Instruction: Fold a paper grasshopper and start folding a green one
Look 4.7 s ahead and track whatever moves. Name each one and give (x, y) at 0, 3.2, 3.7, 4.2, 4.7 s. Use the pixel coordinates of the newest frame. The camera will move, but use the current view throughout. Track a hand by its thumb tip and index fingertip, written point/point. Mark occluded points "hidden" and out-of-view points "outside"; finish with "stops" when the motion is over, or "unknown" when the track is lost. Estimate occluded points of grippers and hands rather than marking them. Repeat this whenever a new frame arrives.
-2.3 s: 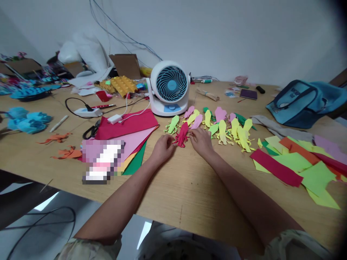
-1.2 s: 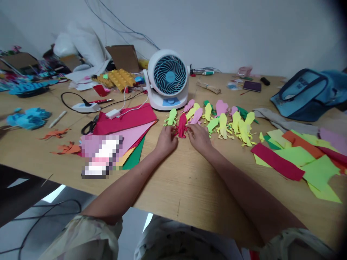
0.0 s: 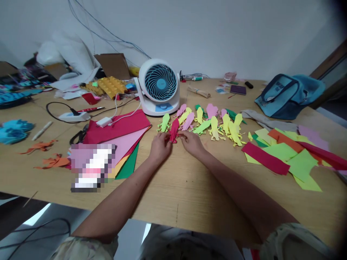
red paper strip: (266, 158) (266, 158) (266, 158) (261, 157) (279, 141)
right hand: (182, 138)/(177, 135) (205, 158)/(204, 160) (233, 147)/(228, 146) (261, 155)/(267, 156) (289, 135)/(288, 143)

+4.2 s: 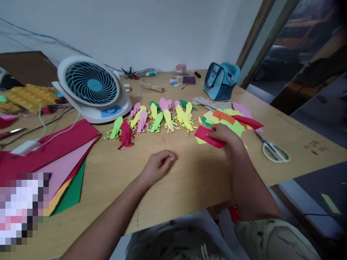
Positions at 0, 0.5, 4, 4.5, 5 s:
red paper strip: (210, 136) (218, 120) hidden hidden hidden
large red paper sheet: (46, 150) (46, 150) hidden hidden (20, 137)
right hand: (208, 135)/(212, 135) (221, 114)/(222, 121) (200, 123)/(196, 122) stops

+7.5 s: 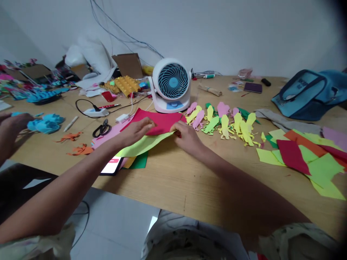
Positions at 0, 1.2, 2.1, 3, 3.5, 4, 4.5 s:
large lime green paper sheet: (145, 144) (204, 135) (215, 194) (210, 185) (203, 170) (205, 161) (205, 166)
left hand: (151, 127)/(155, 128) (144, 132)/(151, 121) (208, 207)/(214, 178) (182, 227)/(196, 190) (182, 194)/(195, 185) (183, 170)/(177, 180) (180, 167)/(175, 173)
right hand: (174, 134)/(172, 135) (242, 135)/(245, 135) (260, 226)/(243, 217) (232, 183)/(223, 180) (238, 189)/(228, 183) (231, 168)/(241, 179) (227, 172)/(240, 184)

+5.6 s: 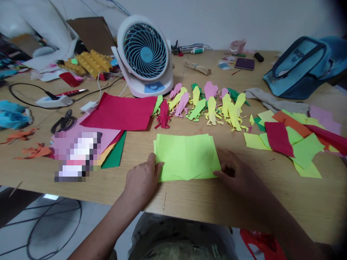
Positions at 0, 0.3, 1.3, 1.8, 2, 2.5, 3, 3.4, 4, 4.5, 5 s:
large lime green paper sheet: (187, 157) (186, 156) (186, 158) (186, 158) (184, 157) (184, 158) (182, 167) (189, 167) stops
left hand: (159, 164)/(153, 165) (158, 166)/(156, 168) (156, 165)/(152, 163) (170, 170)/(181, 158) (193, 187)/(200, 162) (193, 183)/(200, 159) (188, 154)/(185, 142) (198, 153)/(197, 148) (195, 149)/(184, 149) stops
right hand: (214, 171)/(216, 165) (214, 170)/(210, 158) (213, 167)/(209, 160) (213, 166)/(209, 160) (213, 166)/(209, 160) (214, 167)/(208, 159) (217, 166)/(212, 160) (210, 145)/(209, 143) (212, 144)/(210, 146) (214, 141)/(216, 149) (213, 141)/(217, 149)

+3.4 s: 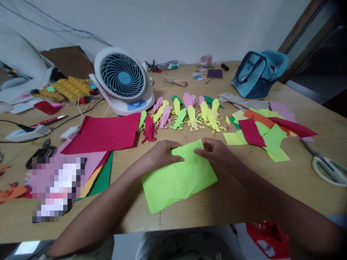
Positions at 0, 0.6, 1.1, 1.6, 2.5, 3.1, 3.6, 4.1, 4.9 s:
left hand: (185, 160)/(184, 155) (181, 157)/(172, 158) (181, 156)/(170, 159) (180, 156)/(172, 159) (177, 156)/(177, 157) (173, 160)/(171, 157) (162, 167)/(156, 165) (183, 176)/(186, 158) (194, 181)/(182, 158)
right hand: (194, 151)/(194, 148) (196, 149)/(195, 151) (197, 146)/(201, 153) (196, 146)/(202, 153) (192, 154)/(187, 149) (186, 167)/(178, 158) (187, 166)/(177, 159) (186, 167)/(180, 162) (187, 166)/(181, 155)

